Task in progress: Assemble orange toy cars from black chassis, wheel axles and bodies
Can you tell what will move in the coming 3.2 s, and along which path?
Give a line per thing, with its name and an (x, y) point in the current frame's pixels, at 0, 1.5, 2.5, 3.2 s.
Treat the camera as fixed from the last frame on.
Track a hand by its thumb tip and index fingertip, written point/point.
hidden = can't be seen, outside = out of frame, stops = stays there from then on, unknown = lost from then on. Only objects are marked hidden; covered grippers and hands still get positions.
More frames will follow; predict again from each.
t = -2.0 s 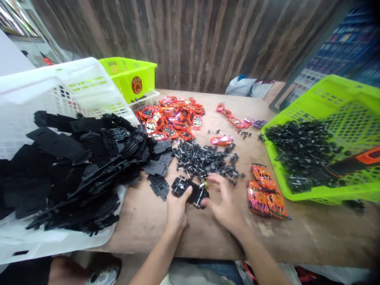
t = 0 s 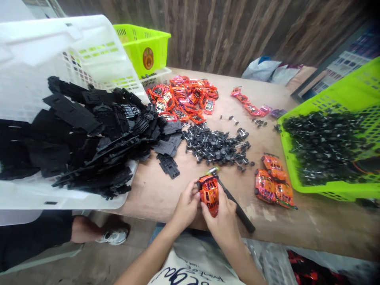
black toy car chassis: (199, 187) (200, 198) (209, 208) (200, 193)
orange toy car body: (210, 194) (204, 202) (208, 201) hidden
small mallet with black handle: (231, 199) (231, 199) (231, 199) (261, 224)
left hand: (205, 193)/(204, 181) (201, 196)/(197, 196) (207, 206)/(204, 201) (194, 190)/(191, 183)
right hand: (205, 202)/(217, 183) (210, 206)/(207, 205) (217, 196)/(215, 200) (248, 244)/(238, 243)

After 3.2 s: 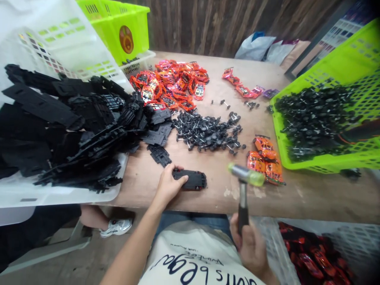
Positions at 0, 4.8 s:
small mallet with black handle: (243, 200) (199, 161)
left hand: (185, 177)/(182, 171) (193, 111)/(185, 112)

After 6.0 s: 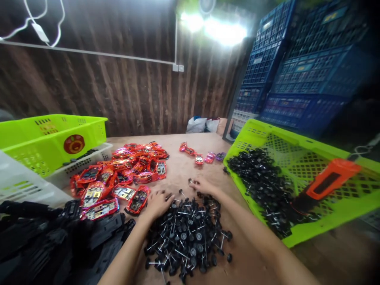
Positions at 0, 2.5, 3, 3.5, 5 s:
bunch of black wheel axles: hidden (268, 206) (281, 234) (268, 225) (269, 238)
left hand: (175, 196)/(173, 196) (281, 229)/(265, 214) (273, 223)/(258, 216) (258, 201)/(251, 194) (100, 244)/(110, 229)
right hand: (196, 182)/(198, 179) (278, 222)/(276, 212) (302, 254)/(293, 247) (276, 241)/(279, 229) unknown

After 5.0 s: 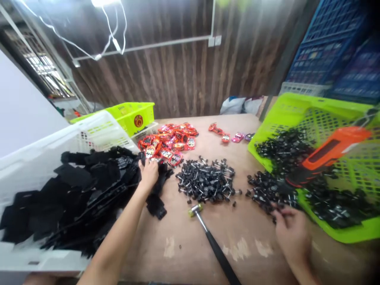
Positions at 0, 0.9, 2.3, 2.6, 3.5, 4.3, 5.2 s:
black toy car chassis: hidden (190, 221) (197, 231) (198, 239) (179, 215) (163, 219) (195, 227)
orange toy car body: hidden hidden hidden hidden hidden (179, 149) (207, 231)
wheel axle: hidden (227, 228) (204, 222) (204, 231) (169, 213) (156, 211) hidden
wheel axle: hidden hidden hidden hidden (189, 217) (169, 227) hidden
left hand: (155, 170)/(159, 166) (194, 218)/(193, 214) (200, 234)/(202, 233) (201, 238)/(201, 233) (180, 214)/(176, 212) (162, 215)/(158, 209) (201, 234)/(199, 217)

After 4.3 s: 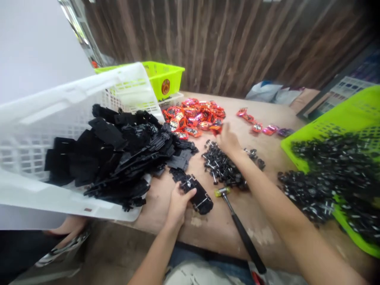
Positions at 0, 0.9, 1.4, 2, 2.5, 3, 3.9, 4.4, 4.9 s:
small mallet with black handle: (237, 223) (237, 223) (237, 223) (237, 223) (237, 223) (237, 223) (237, 223) (253, 226) (245, 218)
black toy car chassis: (196, 194) (229, 209) (225, 203) (194, 195) (210, 211) (207, 210) (217, 225) (217, 220) (214, 217)
orange toy car body: (216, 127) (243, 215) (229, 221) (206, 208) (211, 220) (211, 218) (218, 217) hidden hidden
left hand: (197, 190)/(188, 183) (239, 218)/(235, 201) (236, 224)/(231, 206) (201, 207)/(197, 195) (210, 214)/(206, 203) (210, 220)/(204, 206) (216, 223)/(215, 219) (211, 211)/(208, 205) (210, 209)/(207, 202)
right hand: (221, 140)/(220, 131) (234, 223)/(246, 206) (232, 223)/(229, 204) (222, 211)/(220, 199) (216, 210)/(214, 211) (216, 219)/(213, 216) (225, 214)/(222, 216) (260, 244)/(260, 244) unknown

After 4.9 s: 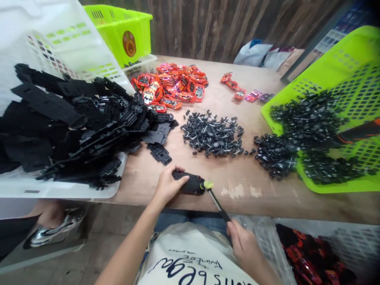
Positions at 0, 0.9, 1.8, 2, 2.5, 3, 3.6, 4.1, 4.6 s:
small mallet with black handle: (216, 180) (206, 171) stops
black toy car chassis: (159, 153) (159, 153) (170, 173) (159, 177) (176, 186) (187, 182) (189, 185) (189, 177) (193, 175)
wheel axle: hidden hidden (205, 181) (193, 191) (198, 179) (190, 173) (195, 174) (190, 163) (187, 164)
left hand: (185, 177)/(183, 172) (178, 168)/(177, 156) (162, 169)/(162, 171) (164, 168)/(153, 167) (181, 183)/(178, 177) (190, 183)/(188, 181) (193, 181)/(188, 178) (190, 170)/(187, 168) (192, 170)/(189, 165)

